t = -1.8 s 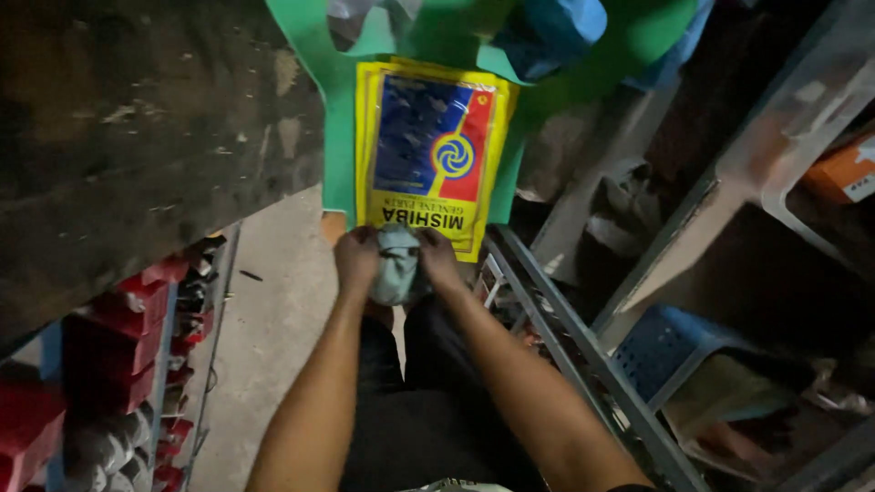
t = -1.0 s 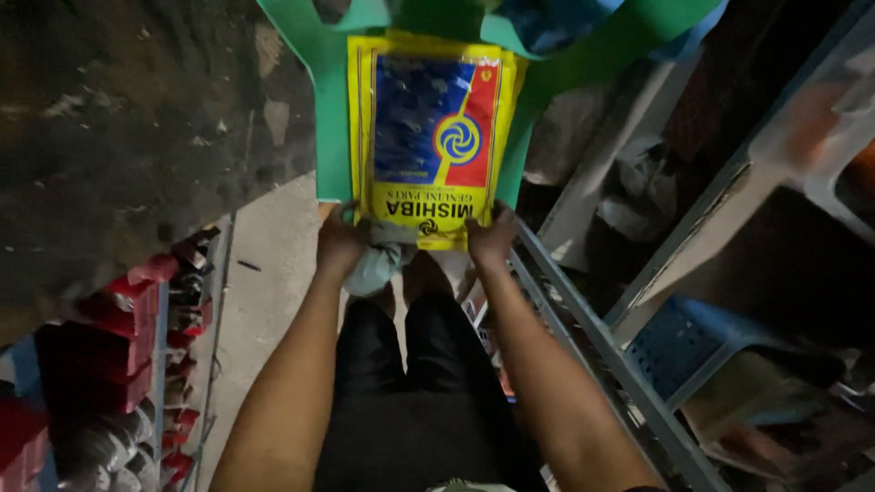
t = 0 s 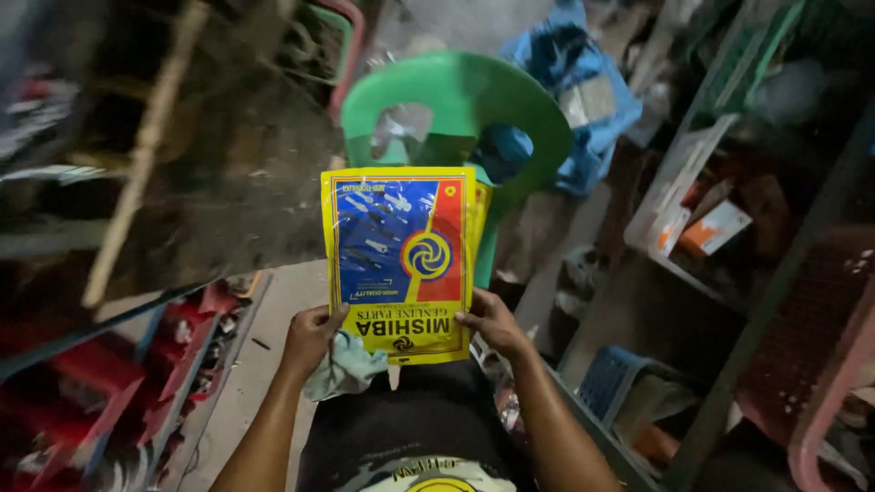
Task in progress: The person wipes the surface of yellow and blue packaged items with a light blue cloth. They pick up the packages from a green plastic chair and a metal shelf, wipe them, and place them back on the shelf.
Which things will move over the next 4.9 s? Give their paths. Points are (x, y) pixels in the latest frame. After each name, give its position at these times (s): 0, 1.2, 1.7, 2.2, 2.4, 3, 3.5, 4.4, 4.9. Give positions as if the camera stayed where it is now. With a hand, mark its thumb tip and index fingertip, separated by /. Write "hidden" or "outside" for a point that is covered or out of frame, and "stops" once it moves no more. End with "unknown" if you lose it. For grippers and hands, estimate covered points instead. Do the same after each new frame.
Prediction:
light blue cloth: (344, 366) (308, 397) outside (277, 457) (311, 425) (70, 482) outside (53, 390) (5, 439)
yellow and blue Mishiba cable package: (399, 264) (230, 269) (96, 383) (29, 415) (37, 415) (63, 406) (89, 397) (46, 440) (64, 409)
left hand: (346, 306)/(335, 337) (245, 366)/(241, 344) (225, 487)/(237, 455) (148, 457)/(169, 433) (151, 452)/(165, 426) (183, 443)/(183, 421) (154, 476)/(172, 436) outside outside/(134, 471)
right hand: (451, 319)/(448, 299) (339, 308)/(326, 294) (249, 393)/(235, 383) (243, 442)/(222, 422) (306, 397)/(274, 385) outside outside (129, 424)/(70, 424) (80, 454)/outside

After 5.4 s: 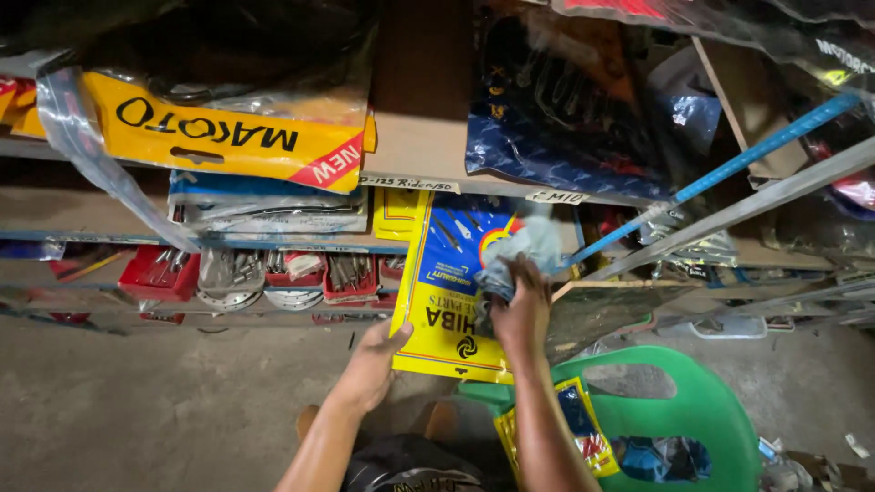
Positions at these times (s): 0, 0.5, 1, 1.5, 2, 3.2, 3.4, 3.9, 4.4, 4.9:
light blue cloth: (517, 260) (502, 295) (474, 288) (481, 280) (496, 278) (452, 284) (505, 273) (412, 293) (525, 285) (466, 292)
yellow and blue Mishiba cable package: (468, 276) (464, 287) (448, 312) (450, 334) (465, 338) (445, 342) (448, 342) (454, 342) (445, 343) (440, 325)
left hand: (410, 323)/(418, 318) (413, 331)/(415, 328) (399, 356)/(408, 341) (405, 377)/(410, 356) (424, 364)/(434, 357) (412, 374)/(422, 357) (412, 379)/(423, 361) (402, 377)/(409, 359) (401, 386)/(415, 370) (398, 346)/(402, 331)
right hand: (482, 297)/(492, 262) (491, 301)/(518, 268) (468, 294)/(485, 271) (472, 283)/(480, 267) (502, 284)/(504, 250) (450, 286)/(460, 251) (503, 281)/(514, 264) (416, 282)/(414, 267) (542, 288)/(540, 280) (479, 280)/(491, 268)

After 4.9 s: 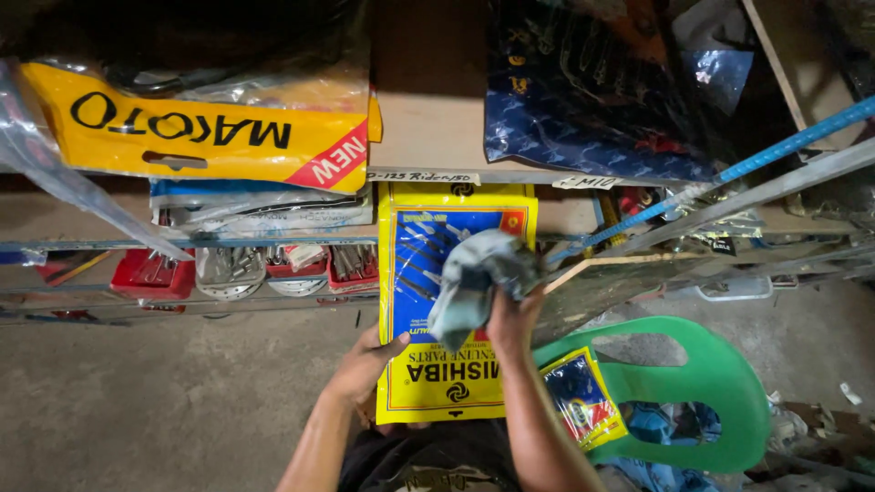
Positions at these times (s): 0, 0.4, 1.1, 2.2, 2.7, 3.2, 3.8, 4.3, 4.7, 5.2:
light blue cloth: (479, 277) (451, 227) (464, 228) (422, 254) (421, 254) (420, 253) (423, 252) (425, 274) (475, 264) (457, 263)
yellow and blue Mishiba cable package: (451, 312) (457, 298) stops
left hand: (409, 336)/(412, 318) (415, 332)/(419, 314) (414, 317)/(419, 310) (386, 302)/(416, 309) (384, 297)/(407, 301) (388, 302)/(411, 311) (384, 301)/(406, 311) (377, 312)/(396, 317) (383, 302)/(404, 307) (391, 295)/(409, 306)
right hand: (492, 265)/(504, 251) (425, 255)/(447, 226) (446, 259)/(458, 222) (405, 289)/(423, 255) (407, 281)/(424, 262) (412, 280)/(426, 265) (413, 275)/(424, 254) (408, 289)/(425, 244) (455, 267)/(488, 239) (444, 283)/(454, 243)

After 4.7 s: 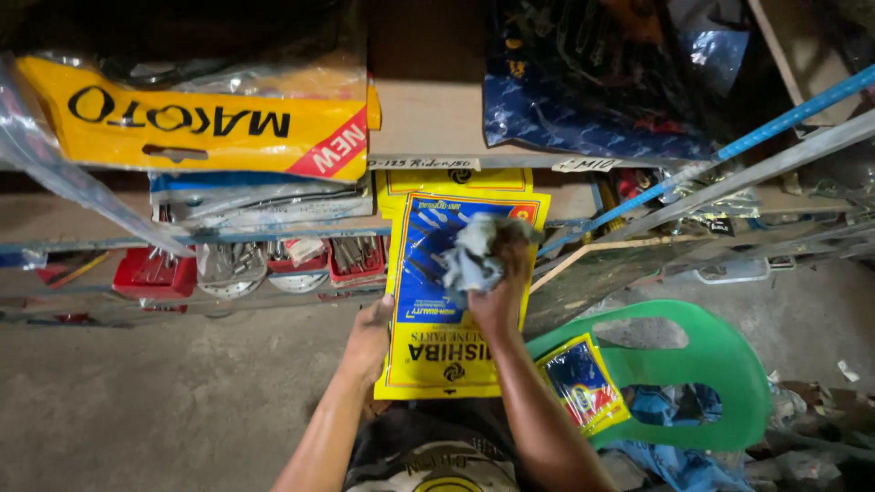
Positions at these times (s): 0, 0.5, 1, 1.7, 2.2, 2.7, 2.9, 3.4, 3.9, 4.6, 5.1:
light blue cloth: (476, 253) (457, 253) (504, 249) (499, 249) (477, 275) (452, 284) (447, 285) (421, 299) (464, 301) (428, 309) (435, 319)
yellow and blue Mishiba cable package: (458, 294) (463, 289) (459, 294) (459, 293) (455, 293) (459, 283) (457, 279) (472, 285) (472, 262) (467, 263) (469, 254)
left hand: (385, 294)/(407, 299) (393, 287)/(412, 297) (385, 296)/(406, 307) (388, 293)/(404, 293) (379, 294)/(397, 300) (381, 282)/(402, 290) (379, 283)/(401, 293) (389, 293)/(414, 303) (403, 276)/(428, 290) (394, 283)/(412, 290) (401, 282)/(423, 283)
right hand: (456, 257)/(488, 228) (446, 273)/(454, 233) (492, 254)/(512, 225) (480, 264)/(506, 221) (460, 278)/(477, 252) (441, 311)/(441, 274) (443, 333)/(441, 279) (412, 347)/(408, 295) (468, 299)/(468, 273) (417, 347)/(423, 302) (427, 352)/(437, 319)

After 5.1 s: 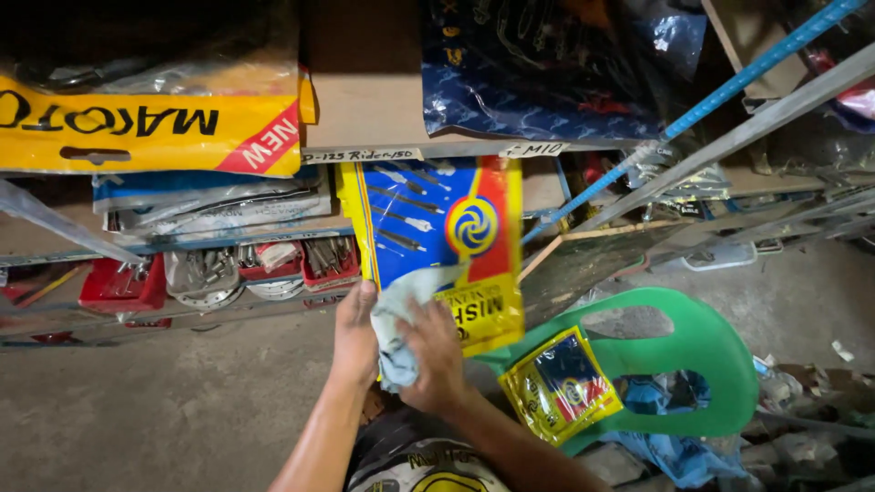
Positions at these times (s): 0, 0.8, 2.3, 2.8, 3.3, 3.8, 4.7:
light blue cloth: (402, 317) (438, 315) (417, 371) (502, 257) (510, 234) (524, 229) (520, 228)
yellow and blue Mishiba cable package: (435, 250) (406, 246) (440, 295) (449, 327) (471, 318) (477, 315) (459, 305)
left hand: (366, 282)/(391, 282) (338, 286)/(365, 277) (392, 331)/(409, 334) (417, 311)/(432, 296) (452, 306)/(463, 310) (460, 290)/(471, 297) (430, 295)/(441, 302)
right hand: (395, 351)/(403, 317) (437, 318)/(451, 307) (403, 384)/(416, 324) (497, 266)/(534, 246) (502, 244)/(538, 204) (514, 239)/(529, 211) (492, 251)/(538, 214)

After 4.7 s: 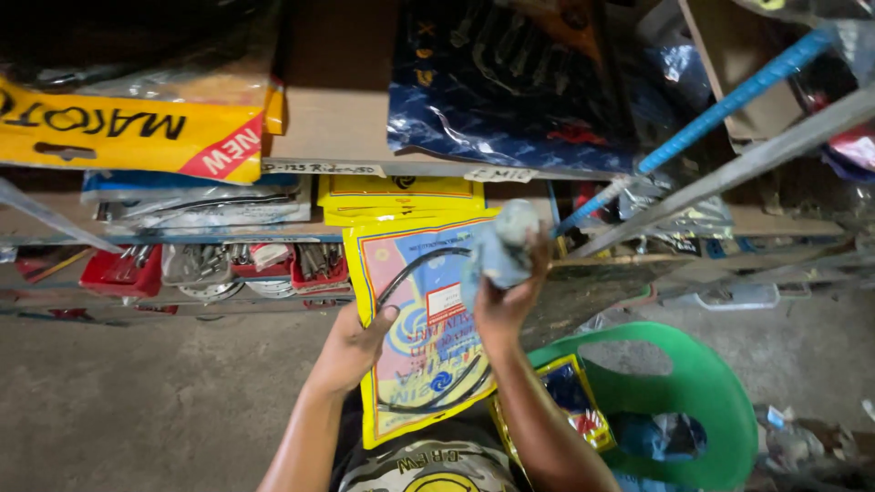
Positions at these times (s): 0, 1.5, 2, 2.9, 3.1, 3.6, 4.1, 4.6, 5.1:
light blue cloth: (500, 249) (386, 294) (386, 315) (481, 274) (479, 306) (507, 307) (462, 298) (493, 288) (499, 275)
yellow and blue Mishiba cable package: (427, 321) (421, 291) (420, 313) (390, 299) (387, 310) (421, 345) (417, 356) (392, 349) (381, 341)
left hand: (399, 309)/(409, 317) (360, 282)/(387, 289) (357, 291)/(386, 306) (308, 272)/(342, 275) (311, 272)/(333, 278) (337, 314)/(362, 319) (390, 330)/(373, 357) (354, 336)/(369, 336) (329, 327)/(330, 337)
right hand: (471, 269)/(519, 236) (366, 349)/(367, 297) (360, 360)/(375, 311) (446, 285)/(485, 263) (459, 289)/(479, 289) (481, 319)/(489, 291) (439, 314)/(447, 280) (476, 295)/(499, 267) (499, 272)/(517, 261)

